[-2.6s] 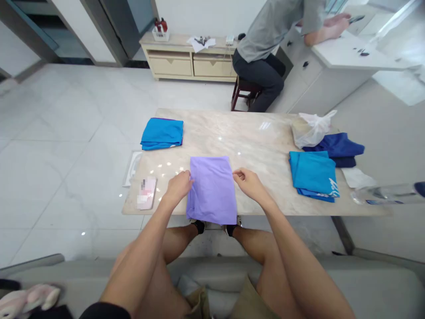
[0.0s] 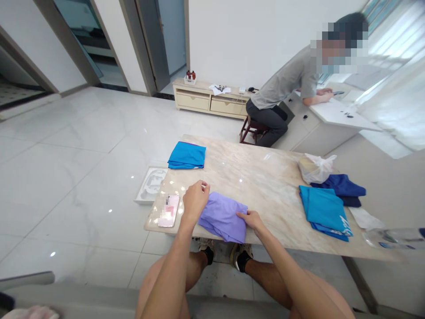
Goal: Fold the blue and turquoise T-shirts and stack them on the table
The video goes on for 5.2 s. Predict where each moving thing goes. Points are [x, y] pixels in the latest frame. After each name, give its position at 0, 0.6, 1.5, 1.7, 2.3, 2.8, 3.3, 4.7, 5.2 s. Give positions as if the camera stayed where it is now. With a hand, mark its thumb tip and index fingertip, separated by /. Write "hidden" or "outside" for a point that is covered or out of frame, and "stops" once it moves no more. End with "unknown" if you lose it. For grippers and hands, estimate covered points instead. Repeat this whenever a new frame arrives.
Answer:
purple T-shirt: [223, 216] [228, 172] [190, 155] stops
left hand: [207, 186]/[207, 188] [182, 177]/[183, 176] [203, 179]/[203, 174] [232, 210]/[232, 209] [212, 247]/[202, 240] [246, 281]/[231, 265] [242, 272]/[235, 263] unknown
right hand: [237, 213]/[239, 215] [228, 156]/[234, 157] [311, 249]/[306, 242] [306, 290]/[301, 274] [340, 313]/[331, 291] outside/[336, 299] [331, 314]/[324, 291] [325, 235]/[323, 227] [317, 217]/[317, 217]

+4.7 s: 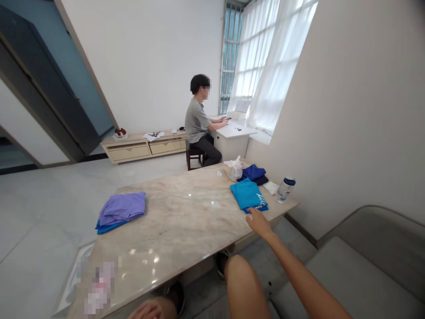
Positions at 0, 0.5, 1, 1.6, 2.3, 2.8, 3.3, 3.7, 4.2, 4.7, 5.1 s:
turquoise T-shirt with white print: [248, 195] [248, 193] [237, 166] [194, 304] [204, 315] [179, 251] [180, 214] [167, 174] [189, 211] stops
right hand: [248, 216]/[247, 210] [247, 204]/[248, 205] [253, 153]/[252, 157] [199, 250]/[203, 244] [268, 262]/[267, 256] [235, 209]/[240, 209] [217, 171]/[217, 171] [226, 168]/[227, 166] [229, 234]/[226, 236] [232, 268]/[227, 260] [228, 286]/[226, 263]

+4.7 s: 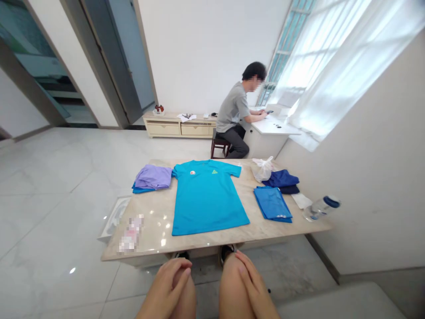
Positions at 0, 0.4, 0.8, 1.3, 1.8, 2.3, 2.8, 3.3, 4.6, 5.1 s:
turquoise T-shirt with white print: [208, 197] [208, 197] [208, 197] [208, 197] [210, 190] [210, 189] [207, 215] [209, 207] [203, 219] [204, 218]
left hand: [186, 267]/[190, 266] [169, 283]/[177, 269] [172, 288]/[180, 273] [177, 258]/[184, 258] [185, 219]/[186, 212] [183, 211]/[185, 214] [178, 239]/[180, 235] [190, 213]/[189, 202] [165, 235]/[170, 234] [169, 230]/[169, 235]
right hand: [242, 267]/[237, 257] [237, 282]/[238, 260] [241, 291]/[241, 264] [239, 263]/[232, 259] [235, 217]/[236, 210] [237, 214]/[236, 214] [239, 239]/[238, 235] [226, 212]/[230, 201] [248, 202]/[255, 207] [244, 192]/[246, 192]

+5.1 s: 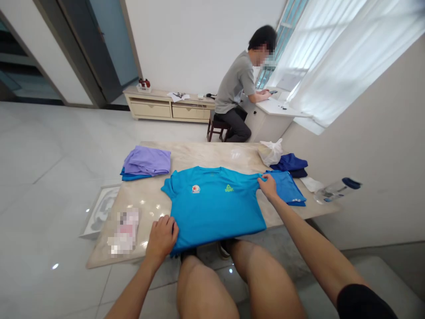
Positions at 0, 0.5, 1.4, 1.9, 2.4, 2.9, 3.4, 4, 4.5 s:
turquoise T-shirt with white print: [214, 206] [205, 208] [221, 204] [221, 204] [220, 205] [234, 204] stops
pink smartphone: [126, 231] [126, 231] [126, 231] [126, 231] [126, 231] [126, 231] [126, 230] [155, 206] [179, 163]
left hand: [174, 222]/[174, 227] [175, 224]/[176, 228] [172, 226]/[177, 214] [177, 212]/[178, 208] [196, 175]/[190, 174] [216, 174]/[212, 164] [139, 236]/[124, 232] [156, 212]/[150, 203] [181, 170]/[173, 162]
right hand: [257, 176]/[258, 176] [223, 194]/[221, 186] [259, 198]/[257, 191] stops

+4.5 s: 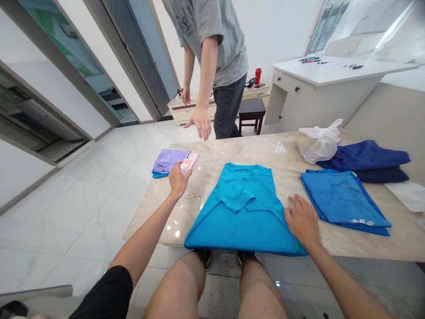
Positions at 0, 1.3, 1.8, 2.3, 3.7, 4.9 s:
turquoise T-shirt with white print: [246, 211] [236, 202] [226, 184] [227, 191] [227, 191] [236, 206]
left hand: [190, 169]/[183, 162] [219, 155]/[216, 155] [195, 194]/[200, 189] [180, 315]/[194, 283] outside/[167, 289] [274, 233]/[272, 230]
right hand: [288, 207]/[288, 197] [253, 154]/[256, 154] [271, 196]/[265, 190] outside [253, 199]/[250, 196] [275, 199]/[298, 201]

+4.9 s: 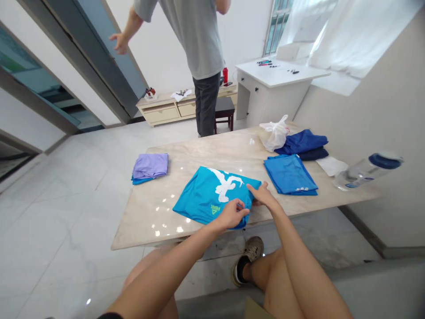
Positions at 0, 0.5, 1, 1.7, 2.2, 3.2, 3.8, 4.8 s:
turquoise T-shirt with white print: [216, 196] [204, 195] [207, 194] [203, 211] [206, 207] [211, 208] [212, 208] [142, 219]
left hand: [246, 210]/[245, 209] [202, 196]/[201, 196] [192, 205]/[193, 198] [188, 210]/[180, 213] [202, 200]/[189, 206] [186, 205]/[185, 201] [197, 201]/[197, 192] [122, 210]/[124, 208]
right hand: [246, 184]/[263, 183] [212, 170]/[219, 158] [224, 180]/[223, 179] [219, 195]/[225, 198] [217, 200]/[219, 200] [226, 185]/[227, 185] [230, 188]/[232, 187] [228, 194]/[228, 193]

